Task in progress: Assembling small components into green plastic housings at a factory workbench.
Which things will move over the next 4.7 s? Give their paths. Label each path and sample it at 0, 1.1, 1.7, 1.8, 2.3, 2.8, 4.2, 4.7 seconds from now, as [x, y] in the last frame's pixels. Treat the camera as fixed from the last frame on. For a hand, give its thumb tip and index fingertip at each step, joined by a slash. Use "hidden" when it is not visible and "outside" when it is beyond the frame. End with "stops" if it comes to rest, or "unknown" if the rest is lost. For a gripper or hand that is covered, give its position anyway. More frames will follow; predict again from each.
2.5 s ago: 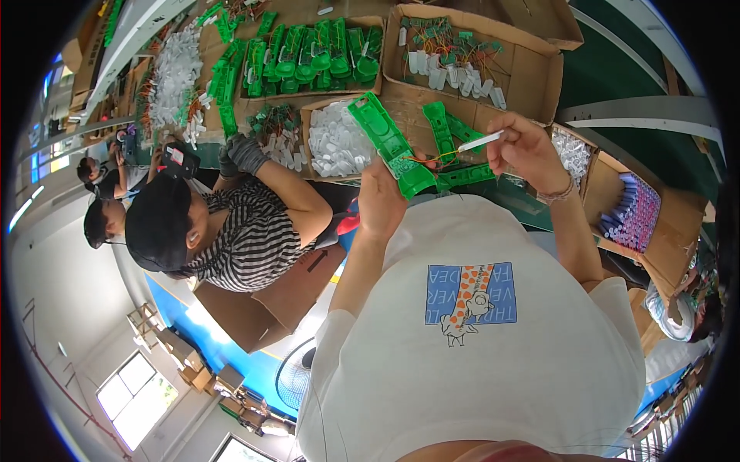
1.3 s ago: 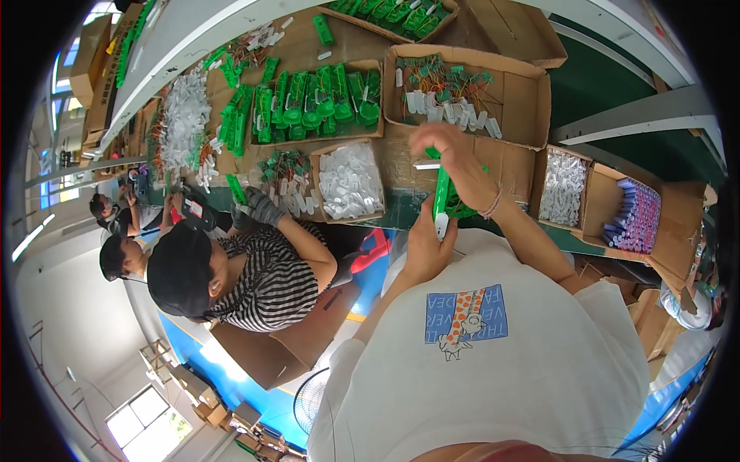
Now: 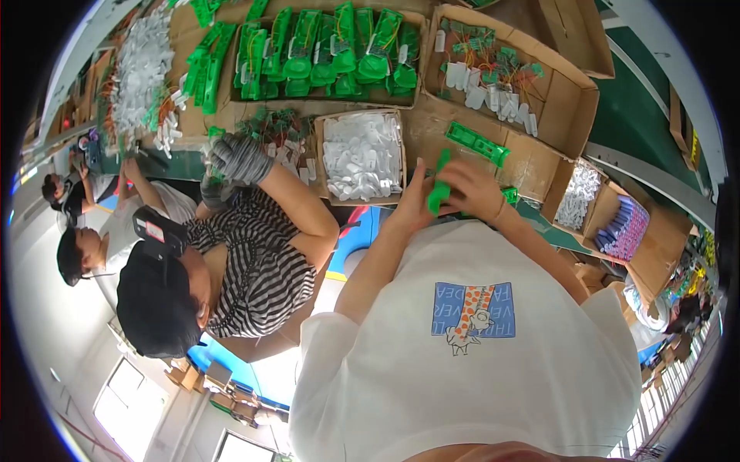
green plastic housing: [439, 185] [444, 209] [476, 197] [480, 203] [479, 227] [551, 213] [552, 226] [558, 223]
wired circuit board with white battery: hidden hidden hidden hidden [591, 96] [587, 240] [561, 275] [556, 261]
small white plastic switch piece: hidden [468, 212] [486, 215] [482, 218] [474, 241] [549, 255] [537, 259] hidden
left hand: [433, 164]/[455, 174] [435, 207]/[459, 214] [471, 196]/[486, 201] [473, 202]/[492, 196] [473, 225]/[495, 207] [583, 249]/[572, 210] [542, 261]/[552, 214] [549, 257]/[553, 212]
right hand: [447, 183]/[449, 161] [472, 220]/[475, 215] [488, 223]/[492, 223] [502, 173]/[502, 174] [591, 103]/[587, 98] [593, 240]/[588, 236] [563, 282]/[570, 279] [565, 263]/[566, 263]

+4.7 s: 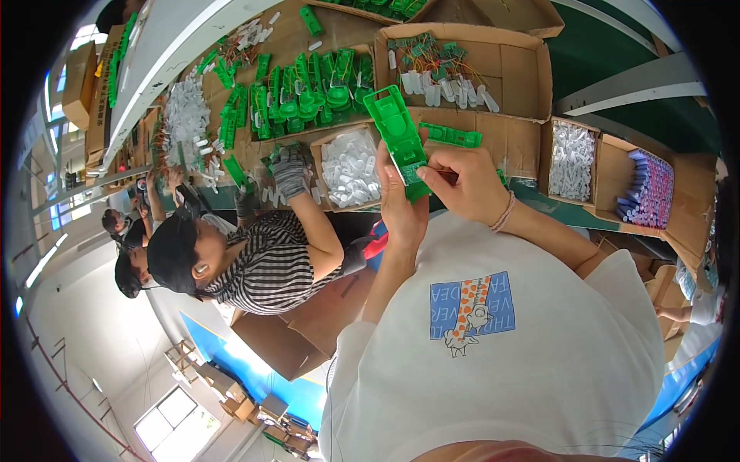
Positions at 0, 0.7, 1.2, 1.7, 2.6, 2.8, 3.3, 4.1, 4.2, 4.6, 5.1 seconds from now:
green plastic housing: [400, 141] [405, 142] [415, 145] [421, 146] [405, 152] [409, 155] [360, 89] [366, 76] stops
green plastic housing: [311, 21] [311, 21] [311, 21] [311, 21] [311, 21] [311, 21] [311, 21] [312, 25] [312, 25] [361, 199] [344, 217]
wired circuit board with white battery: [414, 173] [420, 176] [424, 176] [427, 171] [411, 144] hidden hidden hidden hidden hidden hidden
small white plastic switch piece: hidden hidden hidden hidden [401, 180] [399, 184] [343, 103] hidden hidden hidden hidden
left hand: [385, 165]/[395, 135] [414, 171]/[400, 142] [419, 172]/[412, 149] [399, 160]/[427, 136] [416, 175]/[407, 164] [404, 178]/[385, 155] [356, 104]/[334, 90] [373, 181]/[373, 171] [373, 185]/[374, 174] [363, 211]/[355, 191] [346, 216]/[358, 213]
right hand: [424, 173]/[436, 176] [433, 176]/[447, 176] [433, 182]/[436, 171] [433, 174]/[437, 171] [409, 113]/[412, 129] [384, 97]/[394, 103] [396, 51]/[389, 68] [294, 34]/[294, 30] [319, 36]/[318, 34] [362, 187]/[360, 189] [357, 162]/[359, 158]

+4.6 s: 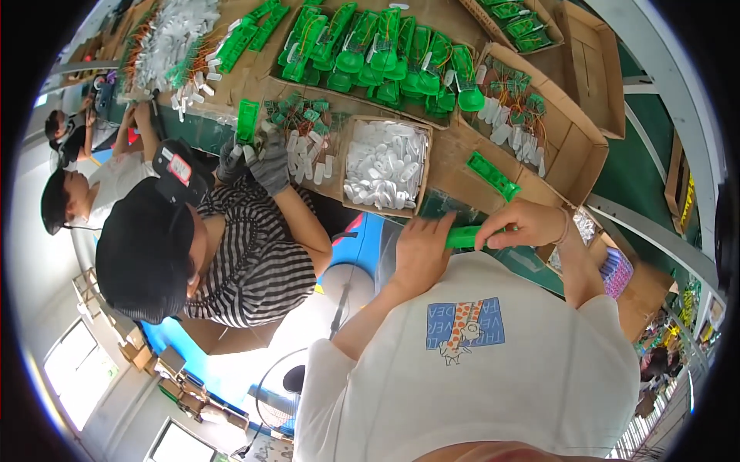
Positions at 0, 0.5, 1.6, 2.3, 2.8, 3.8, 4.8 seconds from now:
green plastic housing: [465, 237] [417, 238] [529, 223] [514, 230] [517, 227] [542, 242] [570, 238]
wired circuit board with white battery: hidden hidden hidden hidden [632, 149] [581, 269] [584, 295]
small white plastic switch piece: hidden hidden [535, 241] [511, 245] [517, 242] [550, 285] [563, 273]
left hand: [446, 244]/[450, 219] [424, 242]/[430, 239] [535, 238]/[540, 237] [514, 236]/[528, 225] [538, 248]/[530, 228] [574, 278]/[570, 261] [567, 273]/[579, 243]
right hand: [492, 236]/[480, 231] [429, 166]/[433, 163] [536, 248]/[532, 256] [570, 124]/[576, 121] [629, 158]/[631, 154] [579, 273]/[568, 275] [583, 303]/[585, 299]

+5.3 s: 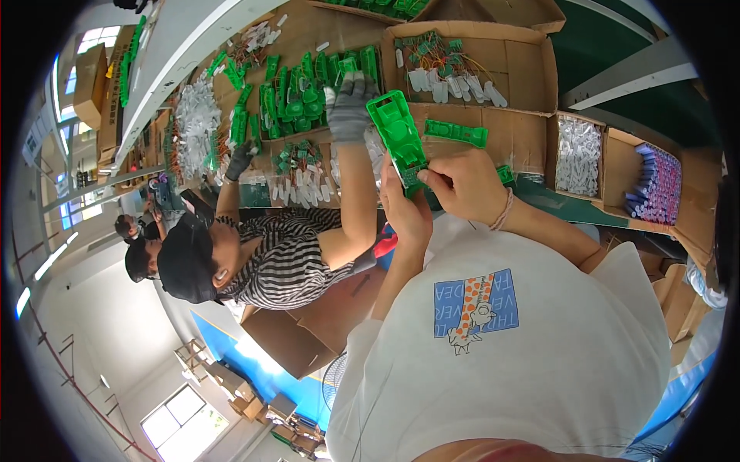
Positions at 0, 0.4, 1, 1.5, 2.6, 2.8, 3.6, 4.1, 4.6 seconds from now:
green plastic housing: [400, 140] [402, 139] [407, 137] [414, 138] [394, 141] [392, 141] [412, 145] [427, 164] [332, 87]
wired circuit board with white battery: [413, 176] [413, 172] [421, 164] [427, 161] [435, 146] [431, 148] [410, 142] hidden hidden
small white plastic switch piece: [395, 169] [398, 165] [404, 158] hidden hidden [385, 171] [400, 178] [398, 184] [309, 92]
left hand: [390, 167]/[397, 138] [391, 167]/[402, 139] [412, 162]/[407, 135] [423, 160]/[423, 141] [376, 162]/[394, 145] [397, 164]/[403, 156] [420, 177]/[415, 167] [407, 179]/[398, 165] [316, 100]/[297, 92]
right hand: [425, 178]/[440, 183] [428, 175]/[444, 180] [431, 166]/[446, 169] [438, 167]/[431, 151] [473, 112]/[444, 128] [479, 111]/[445, 116] [402, 124]/[386, 102] [384, 119]/[400, 145] [393, 67]/[393, 78]

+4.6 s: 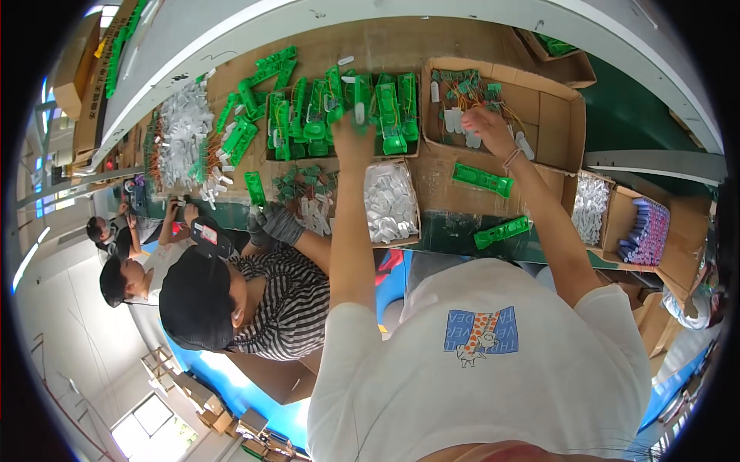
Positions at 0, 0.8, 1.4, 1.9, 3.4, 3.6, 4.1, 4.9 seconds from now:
green plastic housing: [361, 104] [372, 91] [372, 91] [372, 91] [372, 91] [372, 91] [372, 91] hidden
green plastic housing: [482, 179] [455, 200] [402, 277] [401, 240] [437, 230] [440, 214] [467, 188] [476, 201]
wired circuit board with white battery: hidden hidden hidden hidden [521, 81] [567, 91] [552, 238] [528, 253]
small white plastic switch piece: hidden hidden hidden [420, 250] [448, 249] [456, 238] [515, 259] [502, 246]
left hand: [367, 126]/[345, 110] [474, 233]/[457, 212] [416, 293]/[410, 278] [394, 260]/[414, 249] [438, 238]/[461, 225] [475, 238]/[468, 222] [547, 248]/[526, 225] [499, 243]/[515, 225]
right hand: [470, 111]/[461, 119] [464, 220]/[456, 211] [399, 216]/[398, 216] [427, 251]/[424, 243] [520, 78]/[527, 73] [575, 94]/[571, 88] [553, 238]/[552, 231] [539, 263]/[542, 264]

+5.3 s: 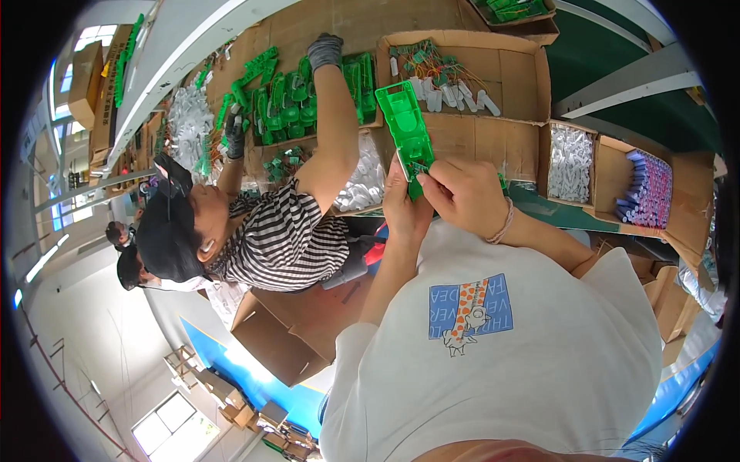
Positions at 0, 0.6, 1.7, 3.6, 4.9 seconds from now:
green plastic housing: [407, 136] [419, 137] [421, 144] [424, 143] [449, 165]
wired circuit board with white battery: [417, 170] [427, 172] [427, 177] [436, 175] [485, 169]
small white plastic switch piece: [401, 164] [411, 164] hidden [423, 176] [451, 197]
left hand: [399, 165]/[412, 137] [404, 164]/[409, 137] [425, 175]/[424, 152] [441, 183]/[431, 151] [470, 190]/[459, 179]
right hand: [426, 181]/[441, 185] [435, 173]/[449, 181] [438, 184]/[432, 168] [443, 183]/[437, 174] [488, 141]/[478, 165]

